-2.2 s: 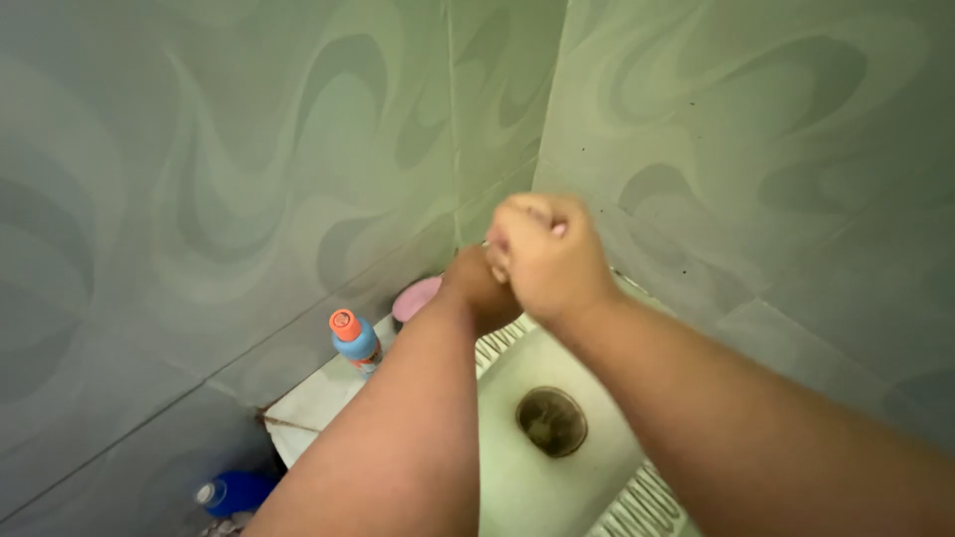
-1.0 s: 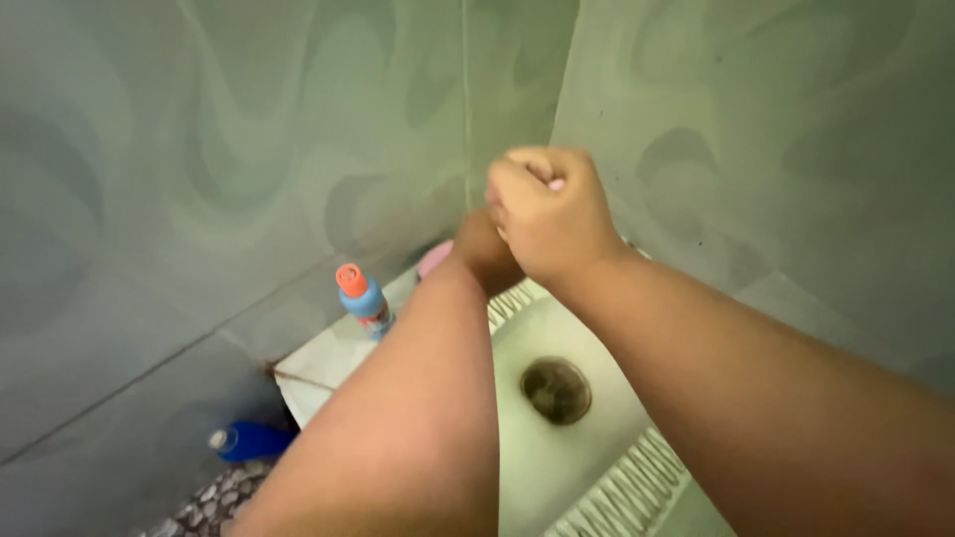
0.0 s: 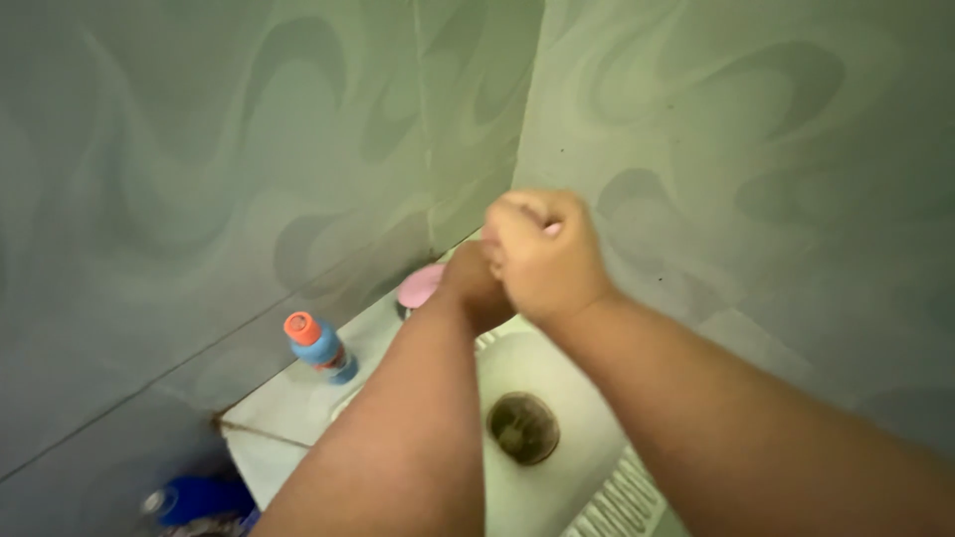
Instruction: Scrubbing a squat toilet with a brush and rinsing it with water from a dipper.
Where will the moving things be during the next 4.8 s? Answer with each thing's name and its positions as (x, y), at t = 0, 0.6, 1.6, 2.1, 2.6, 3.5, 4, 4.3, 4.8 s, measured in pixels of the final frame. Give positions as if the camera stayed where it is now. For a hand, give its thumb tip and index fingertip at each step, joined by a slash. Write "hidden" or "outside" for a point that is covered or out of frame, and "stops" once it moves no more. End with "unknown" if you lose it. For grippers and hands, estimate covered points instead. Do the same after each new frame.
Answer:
pink long-handled scrub brush: (424, 286) (429, 255) (497, 228) (539, 224) (545, 219) (532, 195) (534, 215) (539, 198) (533, 201)
left hand: (534, 273)/(531, 277) (541, 258)/(535, 255) (594, 254)/(589, 248) (624, 263)/(610, 263) (645, 243)/(632, 244) (613, 246)/(603, 246) (639, 229)/(624, 237) (611, 240)/(604, 239) (624, 231)/(619, 223)
right hand: (499, 215)/(506, 253) (509, 184)/(514, 219) (586, 168)/(603, 195) (624, 204)/(625, 227) (654, 149)/(669, 177) (623, 174)/(632, 197) (652, 131)/(650, 155) (634, 149)/(645, 178) (636, 154)/(630, 176)

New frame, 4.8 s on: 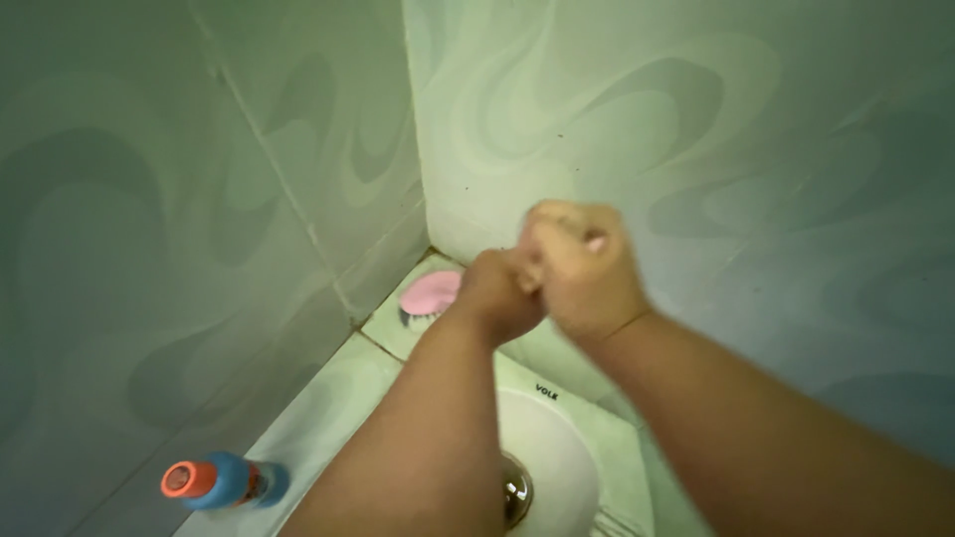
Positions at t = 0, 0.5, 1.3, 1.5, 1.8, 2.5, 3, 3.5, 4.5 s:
pink long-handled scrub brush: (434, 294) (456, 290) (468, 265) (480, 274) (478, 275) (432, 281) (430, 262) (434, 275) (485, 307)
left hand: (552, 291)/(545, 278) (572, 279)/(568, 278) (571, 268)/(564, 263) (597, 266)/(590, 266) (608, 275)/(604, 278) (575, 282)/(564, 290) (546, 253)/(538, 256) (549, 247)/(541, 256) (591, 320)/(579, 313)
right hand: (541, 236)/(539, 268) (584, 224)/(588, 254) (558, 226)/(570, 258) (600, 214)/(610, 246) (625, 227)/(646, 254) (587, 247)/(580, 271) (528, 201)/(541, 235) (541, 187)/(546, 219) (594, 267)/(624, 303)

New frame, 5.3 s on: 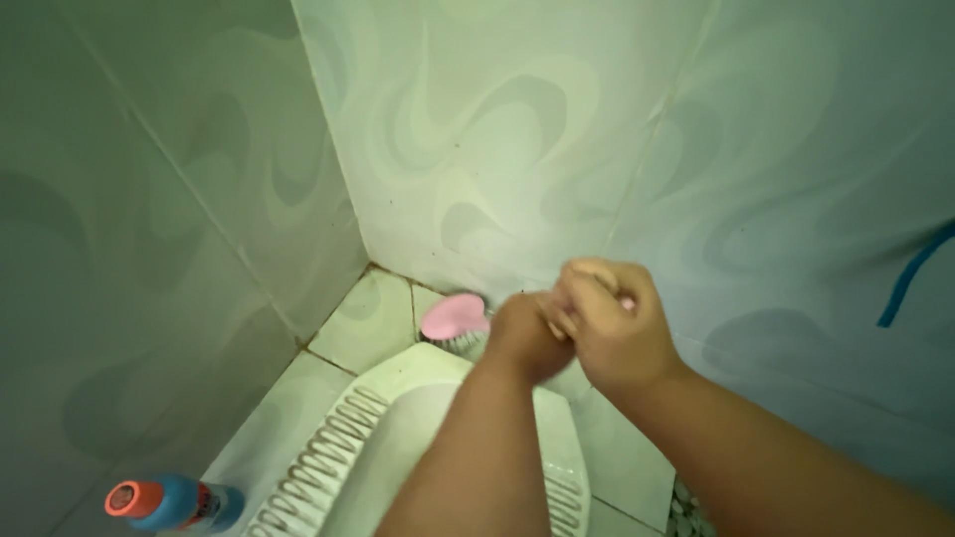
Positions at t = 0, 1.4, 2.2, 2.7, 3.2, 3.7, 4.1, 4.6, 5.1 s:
pink long-handled scrub brush: (458, 316) (492, 322) (466, 313) (485, 325) (530, 359) (568, 374) (584, 387) (604, 372) (649, 414)
left hand: (579, 319)/(571, 319) (603, 331)/(589, 333) (571, 308)/(559, 311) (586, 313)/(576, 313) (623, 353)/(616, 351) (670, 365)/(654, 361) (691, 367)/(673, 359) (677, 366)/(668, 363) (724, 407)/(705, 385)
right hand: (572, 283)/(585, 322) (606, 288)/(623, 324) (573, 259)/(583, 295) (601, 272)/(605, 304) (664, 315)/(680, 358) (726, 344)/(735, 387) (751, 343)/(761, 384) (770, 364)/(791, 410) (824, 419)/(843, 468)

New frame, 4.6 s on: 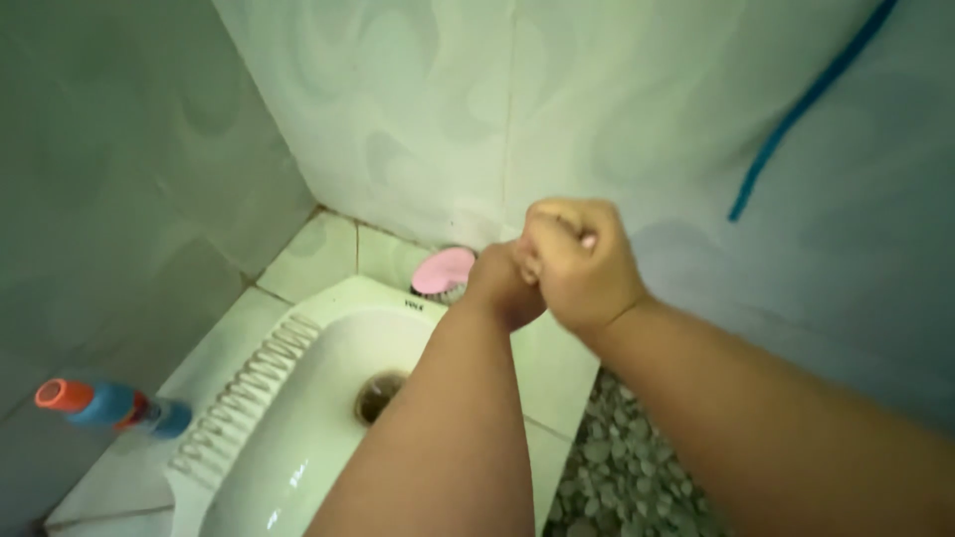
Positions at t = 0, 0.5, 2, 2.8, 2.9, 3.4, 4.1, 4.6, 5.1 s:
pink long-handled scrub brush: (448, 272) (480, 304) (569, 347) (566, 342) (561, 334) (585, 336) (602, 344) (622, 350) (647, 356)
left hand: (548, 278)/(544, 277) (582, 310)/(573, 294) (667, 318)/(679, 313) (685, 314)/(668, 313) (688, 315)/(670, 310) (681, 296)/(667, 292) (663, 270)/(662, 262) (692, 284)/(683, 276) (720, 292)/(707, 287)
right hand: (534, 234)/(549, 271) (565, 273)/(578, 313) (698, 335)/(727, 377) (726, 294)/(735, 339) (723, 292)/(743, 332) (740, 293)/(752, 338) (776, 301)/(801, 348) (786, 299)/(821, 340) (813, 288)/(853, 332)

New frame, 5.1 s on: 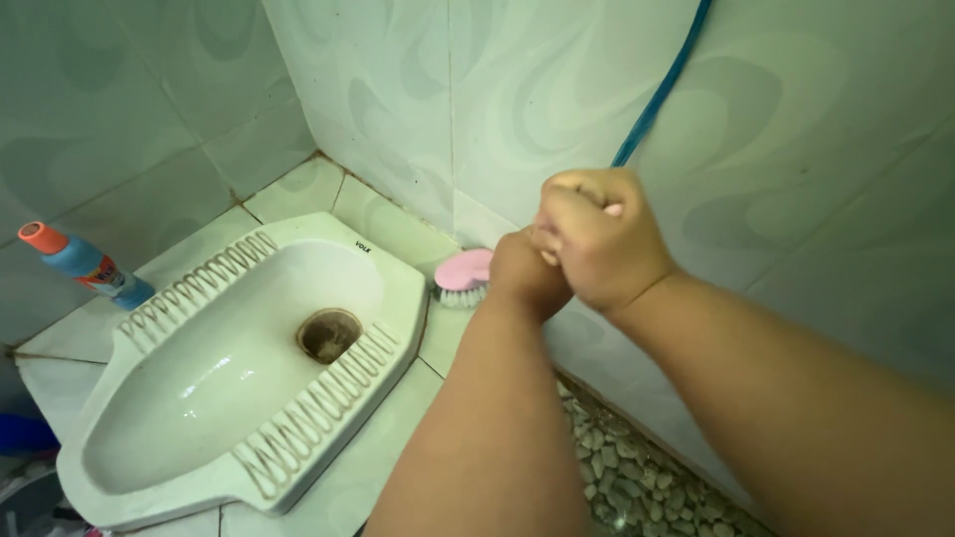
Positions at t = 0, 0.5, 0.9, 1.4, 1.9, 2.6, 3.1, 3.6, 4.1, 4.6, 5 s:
pink long-handled scrub brush: (469, 272) (480, 286) (485, 287) (498, 286) (522, 301) (517, 310) (529, 327) (529, 317) (521, 322) (521, 335) (506, 365)
left hand: (578, 254)/(572, 250) (593, 257)/(583, 258) (600, 265)/(599, 263) (597, 273)/(587, 272) (638, 292)/(624, 287) (619, 301)/(613, 294) (658, 296)/(646, 296) (643, 307)/(633, 304) (623, 310)/(617, 309) (627, 326)/(618, 318) (624, 332)/(613, 329)
right hand: (554, 203)/(570, 241) (590, 202)/(596, 240) (600, 225)/(615, 254) (586, 228)/(601, 267) (650, 258)/(661, 300) (636, 262)/(640, 302) (676, 258)/(685, 297) (666, 272)/(678, 317) (642, 280)/(652, 325) (652, 305)/(655, 347) (644, 325)/(647, 366)

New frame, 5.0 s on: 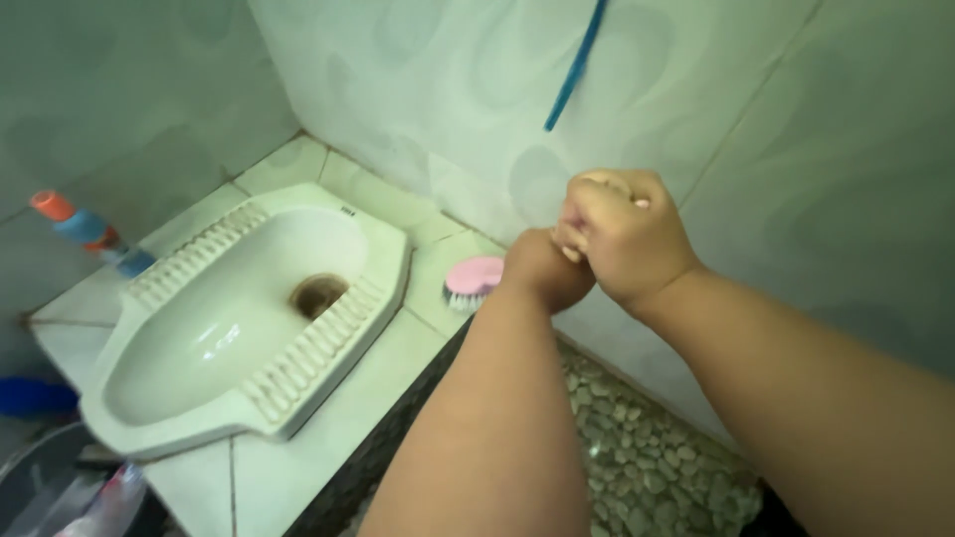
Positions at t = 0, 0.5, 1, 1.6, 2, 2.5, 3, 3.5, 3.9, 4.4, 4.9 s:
pink long-handled scrub brush: (477, 277) (438, 341) (419, 350) (377, 382) (374, 399) (347, 435) (337, 461) (318, 494) outside outside outside
left hand: (587, 256)/(579, 257) (570, 303)/(559, 301) (552, 321)/(539, 318) (524, 353)/(511, 347) (516, 367)/(507, 361) (510, 391)/(498, 381) (485, 392)/(476, 388) (482, 422)/(477, 409) (465, 477)/(459, 463) outside outside
right hand: (578, 207)/(581, 241) (546, 272)/(548, 309) (528, 298)/(538, 343) (451, 349)/(472, 401) (454, 364)/(470, 412) (434, 416)/(447, 452) (410, 431)/(421, 461) (397, 472)/(403, 498) outside outside outside

